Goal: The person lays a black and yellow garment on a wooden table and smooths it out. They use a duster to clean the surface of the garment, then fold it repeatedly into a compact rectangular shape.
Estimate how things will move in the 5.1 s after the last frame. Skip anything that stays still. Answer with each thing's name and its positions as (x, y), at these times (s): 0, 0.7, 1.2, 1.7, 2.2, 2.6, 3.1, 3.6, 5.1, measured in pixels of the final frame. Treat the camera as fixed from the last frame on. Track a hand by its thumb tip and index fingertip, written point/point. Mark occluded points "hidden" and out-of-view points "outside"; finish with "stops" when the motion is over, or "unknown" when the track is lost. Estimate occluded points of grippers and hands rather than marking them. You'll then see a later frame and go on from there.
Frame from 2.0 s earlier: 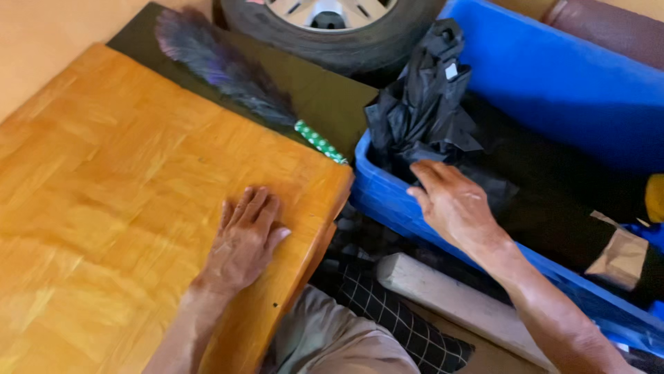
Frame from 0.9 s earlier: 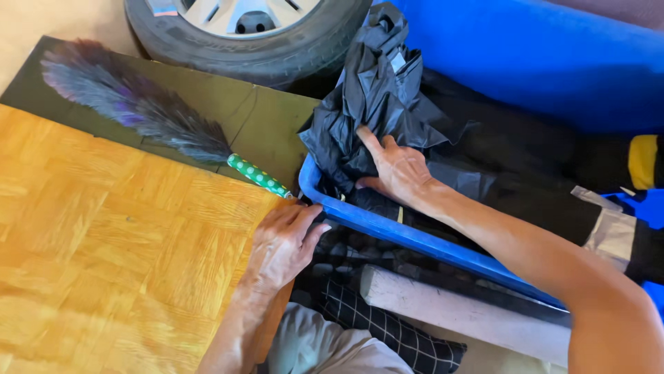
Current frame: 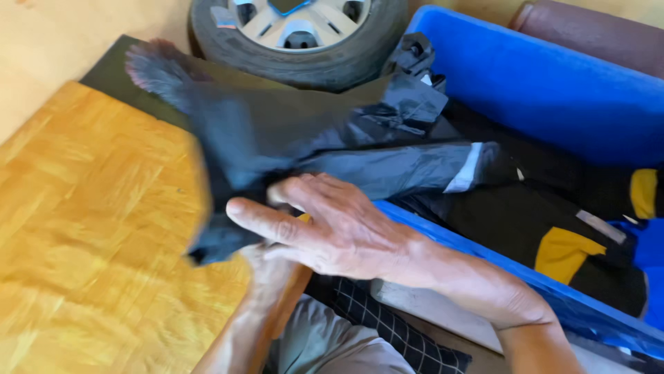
black and yellow garment: (348, 161) (167, 318) outside outside outside outside outside outside outside
left hand: (299, 195)/(261, 178) outside outside outside outside outside outside outside outside
right hand: (259, 260)/(242, 212) (266, 323)/(236, 291) (176, 333)/(134, 330) (55, 347)/outside (173, 340)/(150, 349) outside/(86, 363) outside outside (246, 185)/(231, 152)

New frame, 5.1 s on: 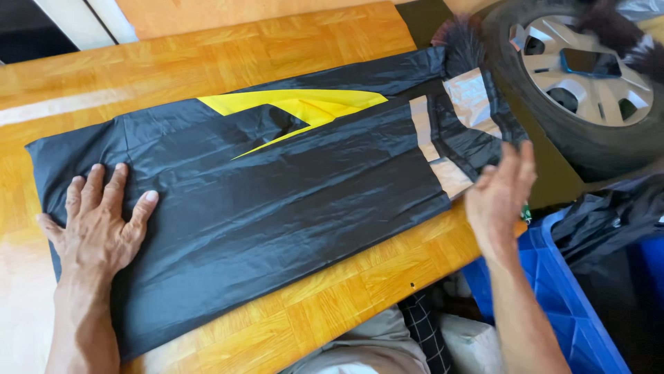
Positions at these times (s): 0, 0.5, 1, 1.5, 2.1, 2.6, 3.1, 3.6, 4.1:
black and yellow garment: (275, 203) (275, 203) (275, 203) (275, 203) (268, 195) (288, 183) (289, 181) (289, 182) (279, 192)
feather duster with green handle: (464, 52) (579, 104) (347, 181) (292, 207) (259, 164) (378, 124) (379, 120) (378, 119) (290, 145)
left hand: (153, 191)/(122, 169) (186, 218)/(173, 186) (204, 239)/(187, 183) (180, 222)/(150, 175) (36, 197)/(18, 176) (18, 139)/(8, 122) (61, 137)/(47, 144) (63, 138)/(50, 137) (242, 276)/(196, 225)
right hand: (491, 174)/(507, 143) (559, 171)/(582, 147) (428, 277)/(409, 236) (380, 286)/(362, 252) (327, 238)/(315, 204) (394, 209)/(406, 181) (394, 205)/(408, 180) (394, 207)/(408, 181) (359, 251)/(347, 218)

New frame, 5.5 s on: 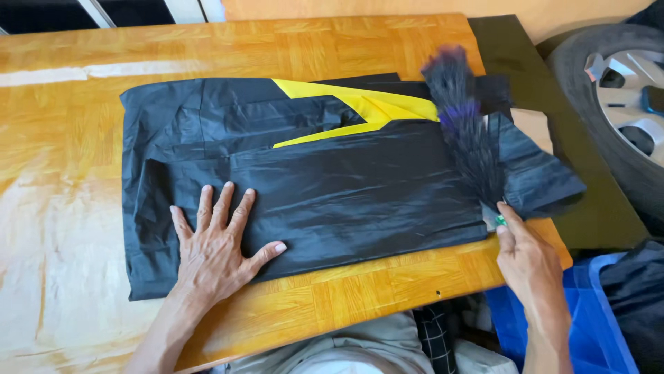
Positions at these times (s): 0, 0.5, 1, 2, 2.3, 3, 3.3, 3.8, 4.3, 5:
feather duster with green handle: (470, 140) (384, 121) (462, 134) (388, 145) (535, 125) (520, 49) (281, 215) (348, 100) (489, 89) (586, 90)
left hand: (280, 247)/(252, 191) (263, 202)/(214, 153) (255, 192)/(215, 152) (242, 184)/(212, 152) (223, 190)/(206, 160) (229, 294)/(230, 310) (224, 289)/(235, 290) (222, 295)/(238, 285) (219, 298)/(237, 284) (220, 291)/(234, 284)
right hand: (504, 230)/(501, 203) (430, 235)/(431, 200) (498, 222)/(496, 192) (456, 234)/(458, 198) (522, 237)/(533, 215) (534, 120)/(524, 96) (391, 194)/(371, 179) (421, 152)/(419, 137) (545, 154)/(545, 140) (595, 175)/(607, 171)

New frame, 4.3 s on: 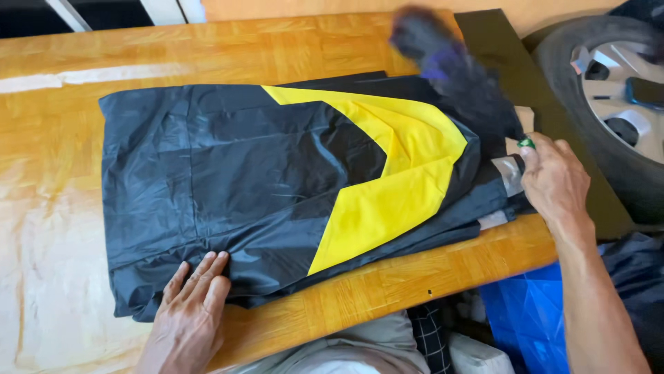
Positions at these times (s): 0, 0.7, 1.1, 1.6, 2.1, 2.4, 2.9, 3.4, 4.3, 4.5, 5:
black and yellow garment: (311, 182) (311, 182) (311, 182) (311, 182) (314, 184) (316, 178) (315, 177) (321, 167) (327, 174) (317, 180) (297, 179)
feather duster with green handle: (472, 88) (566, 88) (498, 123) (512, 147) (593, 152) (594, 150) (589, 150) (577, 166) stops
left hand: (205, 308)/(223, 294) (205, 302)/(220, 294) (204, 288)/(219, 295) (206, 299)/(220, 293) (188, 212)/(167, 202) (184, 168)/(180, 162) (189, 176)/(183, 167) (232, 202)/(213, 173) (143, 186)/(118, 201) (146, 195)/(113, 235) (131, 187)/(104, 204)
right hand: (529, 152)/(528, 138) (577, 172)/(589, 167) (534, 193)/(536, 174) (546, 229)/(549, 209) (550, 225)/(580, 198) (553, 227)/(580, 198) (540, 217)/(569, 182) (364, 206)/(366, 170) (280, 219)/(275, 165) (277, 219)/(271, 163) (268, 210)/(265, 155)

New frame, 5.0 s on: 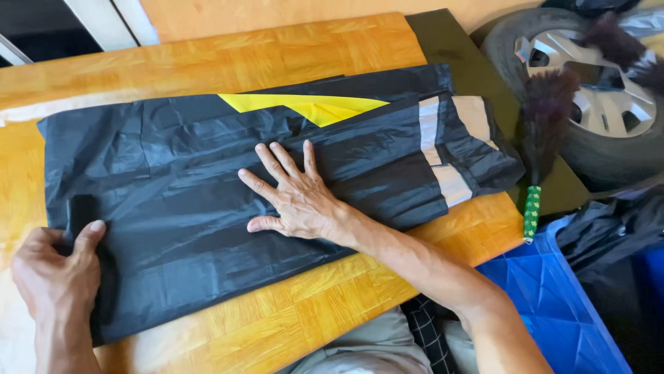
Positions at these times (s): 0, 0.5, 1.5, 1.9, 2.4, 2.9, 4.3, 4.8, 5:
black and yellow garment: (275, 192) (273, 196) (297, 168) (297, 174) (286, 173) stops
left hand: (100, 223)/(71, 245) (110, 223)/(84, 249) (92, 225)/(91, 195) (107, 224)/(103, 203) (200, 210)/(169, 175) (219, 213)/(167, 176) (270, 240)/(237, 181) stops
right hand: (250, 227)/(240, 172) (330, 221)/(335, 170) (263, 198)/(267, 145) (292, 186)/(300, 136) (307, 182)/(316, 130) (359, 141)/(384, 109) (322, 237)/(315, 178) (496, 173)/(517, 155) (532, 158)/(538, 150)

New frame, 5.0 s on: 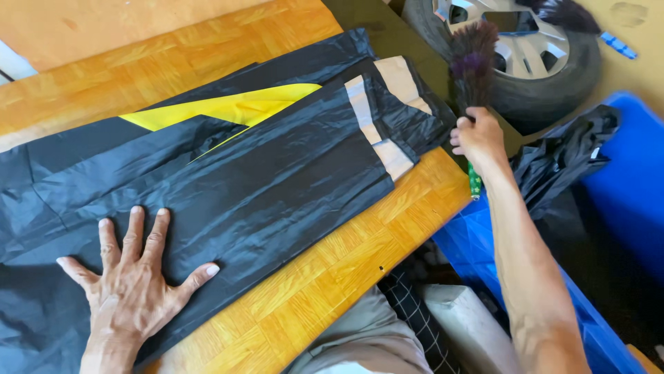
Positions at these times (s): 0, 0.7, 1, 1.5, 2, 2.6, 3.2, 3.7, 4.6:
black and yellow garment: (218, 187) (218, 187) (218, 187) (218, 187) (218, 187) (223, 183) (236, 205) (231, 213) (234, 209)
left hand: (215, 264)/(165, 213) (215, 264)/(166, 212) (214, 263)/(165, 212) (215, 264)/(166, 211) (216, 269)/(163, 213) (189, 267)/(136, 217) (141, 256)/(70, 253) (151, 267)/(65, 218) (72, 249)/(25, 291)
right hand: (463, 120)/(468, 110) (467, 102)/(470, 88) (360, 182)/(366, 139) (412, 119)/(429, 109) (197, 175)/(185, 150) (119, 172)/(98, 111) (189, 207)/(166, 202) (154, 240)/(131, 215) (182, 182)/(178, 133)

